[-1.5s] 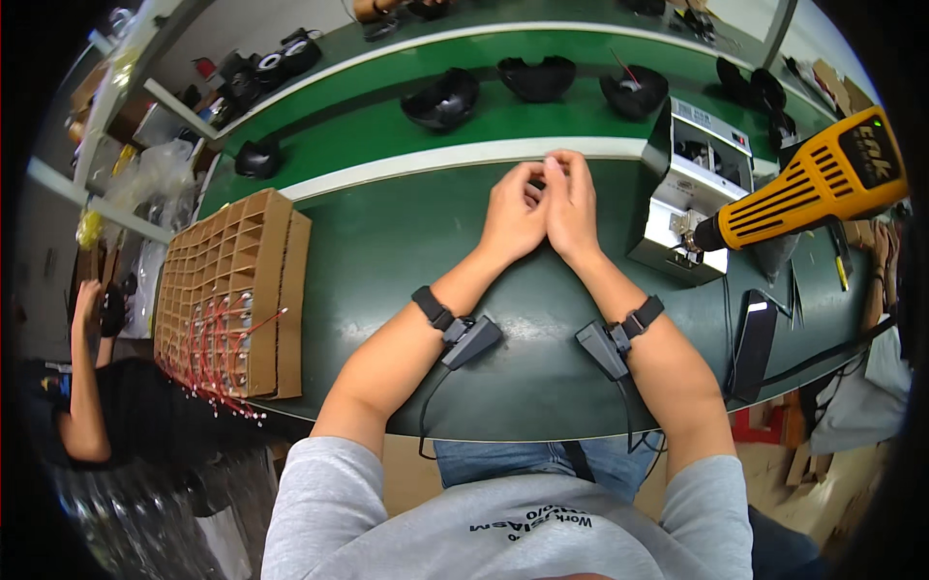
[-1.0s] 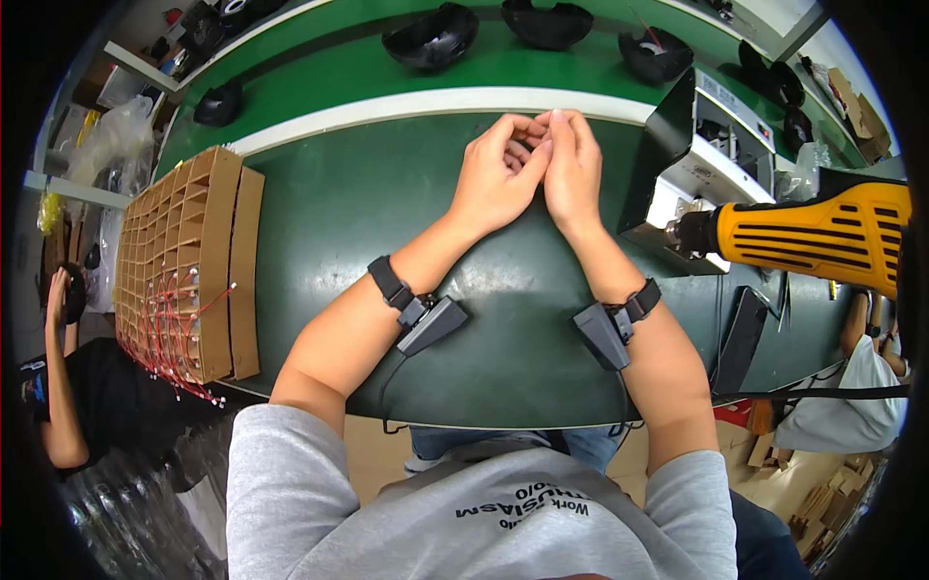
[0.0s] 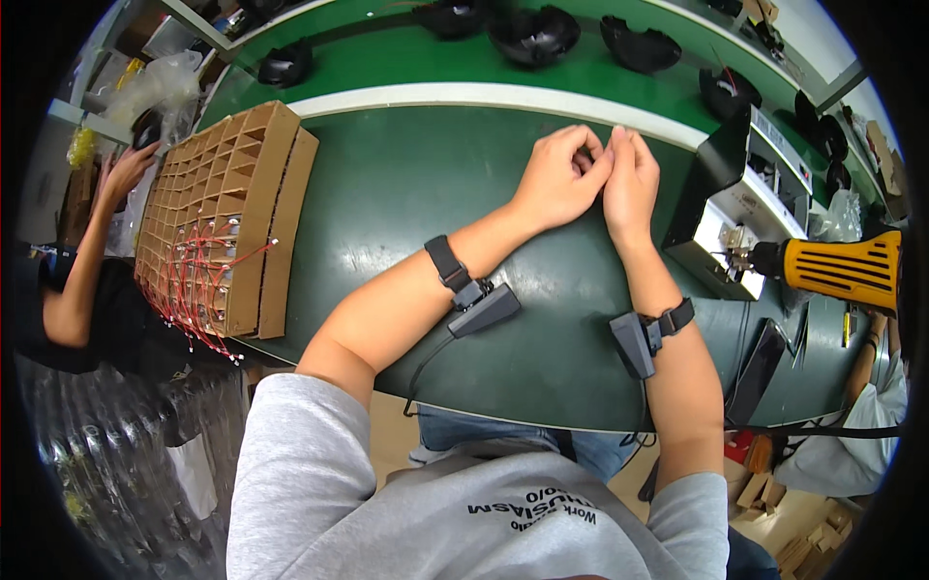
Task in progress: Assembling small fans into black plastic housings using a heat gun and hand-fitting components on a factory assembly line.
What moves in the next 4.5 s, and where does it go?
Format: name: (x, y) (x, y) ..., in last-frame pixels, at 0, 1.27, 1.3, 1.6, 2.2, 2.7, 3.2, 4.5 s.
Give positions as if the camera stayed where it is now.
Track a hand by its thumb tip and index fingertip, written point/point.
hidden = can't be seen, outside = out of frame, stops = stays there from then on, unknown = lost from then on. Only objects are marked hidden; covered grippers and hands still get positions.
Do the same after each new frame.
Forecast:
black plastic housing: hidden (251, 72) (251, 72) (268, 65) (289, 57) (257, 65) (324, 18) (653, 334)
small round speaker with red wire: hidden (254, 67) (254, 67) (254, 67) (252, 67) (252, 67) (316, 13) (665, 332)
left hand: (609, 155)/(595, 158) (459, 35)/(445, 40) (419, 19)/(405, 25) (316, 51)/(303, 44) (287, 81)/(285, 78) (241, 89)/(239, 85) (275, 74)/(294, 49) (610, 343)/(666, 257)
right hand: (618, 129)/(611, 157) (619, 125)/(607, 155) (615, 124)/(604, 154) (624, 127)/(612, 160) (608, 125)/(600, 158) (605, 120)/(595, 153) (588, 125)/(576, 148) (678, 352)/(684, 350)

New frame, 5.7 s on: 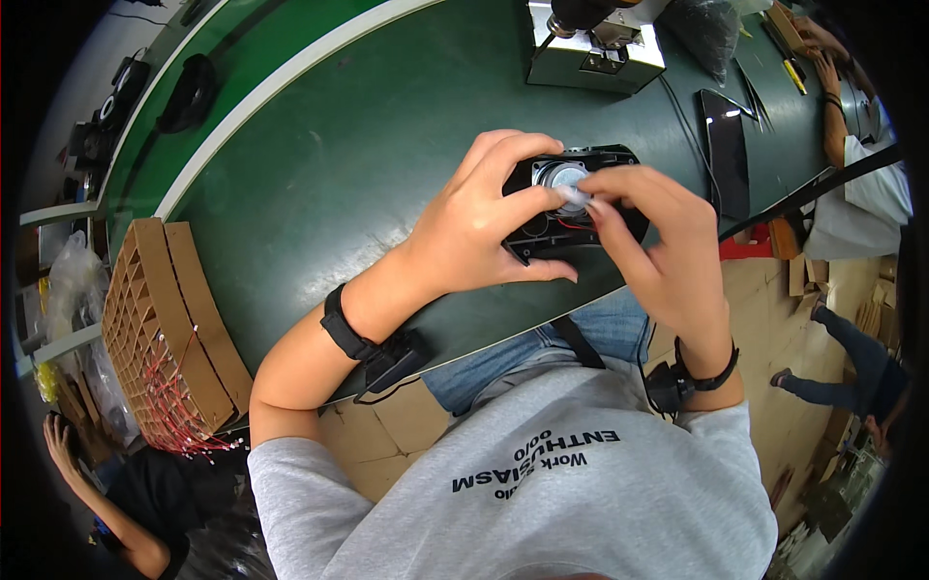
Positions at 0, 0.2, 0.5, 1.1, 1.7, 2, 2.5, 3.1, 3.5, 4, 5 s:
yellow electric screwdriver: (588, 9) (588, 9) hidden hidden hidden hidden hidden hidden outside (581, 57) (439, 96)
left hand: (563, 268)/(563, 200) (561, 275)/(570, 180) (568, 283)/(561, 146) (568, 278)/(565, 151) (566, 276)/(562, 141) (556, 277)/(564, 208) (552, 259)/(568, 211) (549, 252)/(568, 225) (555, 236)/(567, 217) (556, 241)/(573, 217) (563, 246)/(574, 217)
right hand: (602, 210)/(594, 183) (577, 208)/(585, 176) (564, 211)/(586, 174) (569, 215)/(586, 176) (567, 215)/(585, 176) (585, 215)/(593, 175) unknown

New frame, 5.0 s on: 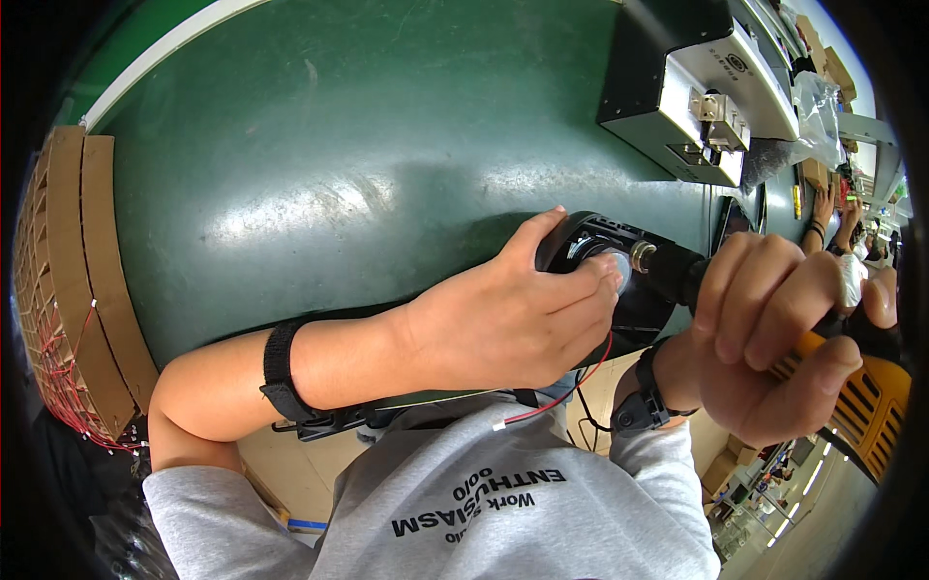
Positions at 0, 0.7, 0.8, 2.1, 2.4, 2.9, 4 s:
black plastic housing: (617, 268) (622, 257) (621, 258) (713, 335) (677, 296) (659, 281) (757, 457)
small round speaker with red wire: (611, 267) (603, 259) (601, 259) (601, 247) (603, 250) (603, 251) (597, 241)
yellow electric screwdriver: (806, 348) (807, 286) (807, 281) (853, 394) (819, 419) (801, 400) (853, 442)
left hand: (572, 319)/(596, 294) (575, 329)/(586, 298) (575, 330)/(586, 299) (567, 289)/(595, 278) (571, 295)/(594, 282) (571, 297)/(594, 283) (558, 297)/(598, 268)
right hand: (847, 390)/(883, 290) (825, 367)/(851, 270) (821, 360)/(848, 269) unknown

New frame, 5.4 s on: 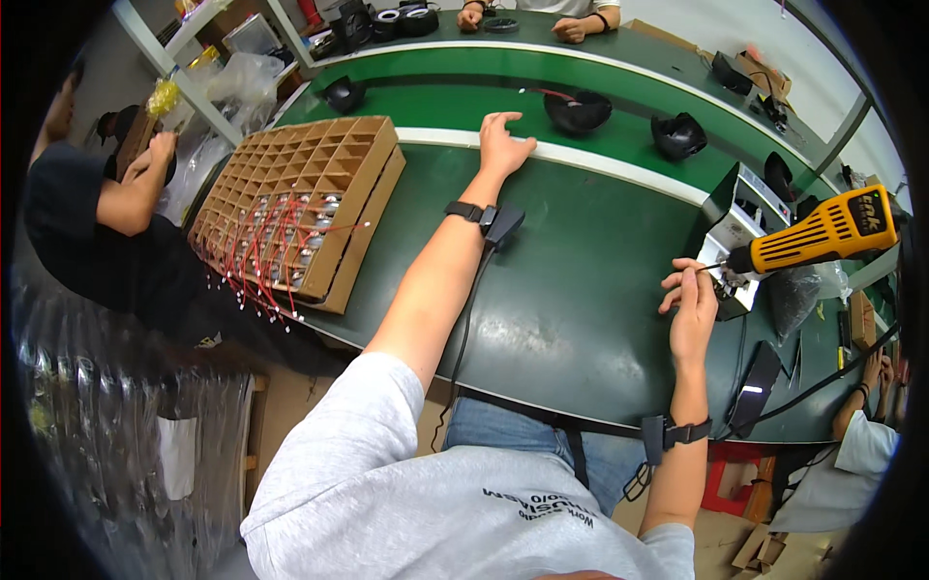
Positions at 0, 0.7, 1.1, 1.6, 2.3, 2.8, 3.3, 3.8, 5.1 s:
left hand: (532, 140)/(518, 118) (624, 127)/(616, 125) (603, 103)/(602, 116) (665, 123)/(642, 147) (665, 356)/(665, 340) (665, 357)/(668, 344) (659, 269)/(648, 273) (652, 237)/(637, 247) (620, 216)/(618, 227)
right hand: (691, 269)/(676, 264) (514, 262)/(507, 253) (514, 281)/(502, 255) (681, 191)/(647, 182) (709, 134)/(688, 132) (631, 187)/(640, 185) (658, 203)/(643, 211) (647, 217)/(634, 232) (633, 215)/(623, 223)

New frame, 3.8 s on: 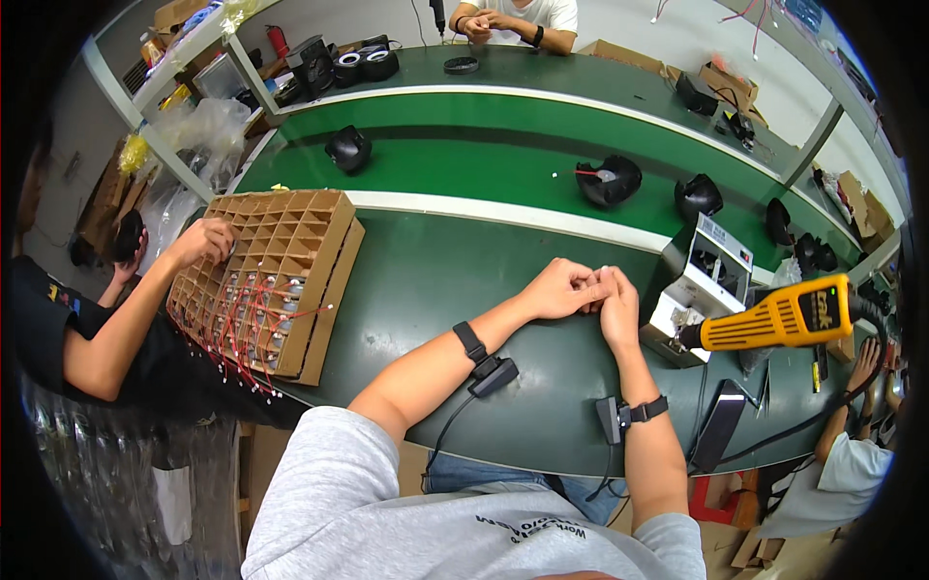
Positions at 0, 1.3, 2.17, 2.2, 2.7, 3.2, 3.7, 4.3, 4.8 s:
black plastic housing: hidden hidden (320, 125) (320, 125) (320, 125) (320, 125) (320, 125) (333, 137) (345, 142)
small round speaker with red wire: hidden hidden hidden hidden hidden (321, 140) (321, 140) (332, 143) (345, 148)
left hand: (608, 292)/(595, 301) (577, 271)/(576, 281) (579, 270)/(580, 278) (580, 271)/(581, 279) (590, 270)/(588, 275) (566, 235)/(538, 251) (470, 183)/(460, 191) (350, 151)/(314, 156) (354, 142)/(324, 164)
right hand: (605, 268)/(592, 284) (588, 273)/(580, 280) (591, 271)/(584, 277) (590, 271)/(584, 278) (599, 277)/(595, 284) (609, 270)/(605, 283) (606, 281)/(617, 310) stops

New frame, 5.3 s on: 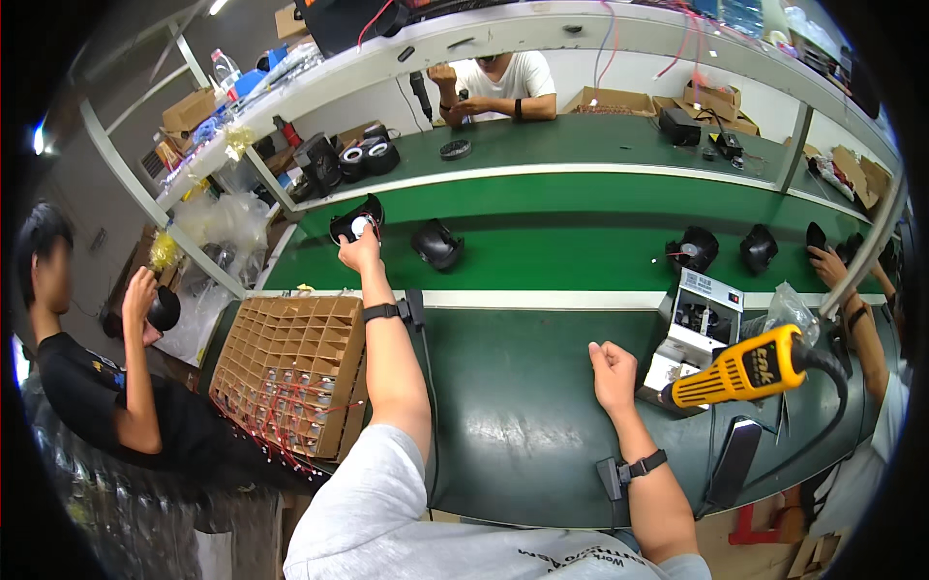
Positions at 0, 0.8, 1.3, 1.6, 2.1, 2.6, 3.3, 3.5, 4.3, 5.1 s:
black plastic housing: (357, 220) (625, 361) (613, 326) (578, 326) (579, 363) (583, 394) (590, 401) (591, 401) (592, 398) (611, 431)
small round speaker with red wire: (361, 226) (595, 349) (597, 331) (576, 328) (581, 362) (579, 383) (580, 383) (580, 383) (582, 387) (605, 424)
left hand: (368, 222)/(341, 235) (556, 343)/(551, 311) (564, 392)/(555, 300) (572, 396)/(564, 335) (572, 408)/(581, 357) (583, 444)/(604, 377) (580, 440)/(604, 378) (580, 439)/(605, 379) (577, 438)/(600, 406) (586, 460)/(612, 438)
right hand: (594, 344)/(605, 369) (601, 336)/(599, 327) (596, 347)/(601, 350) (580, 361)/(586, 372) (594, 374)/(603, 365) (592, 406)/(612, 394) (594, 406)/(613, 394) (595, 407)/(614, 394) (597, 414)/(615, 394) (764, 367)/(751, 328)

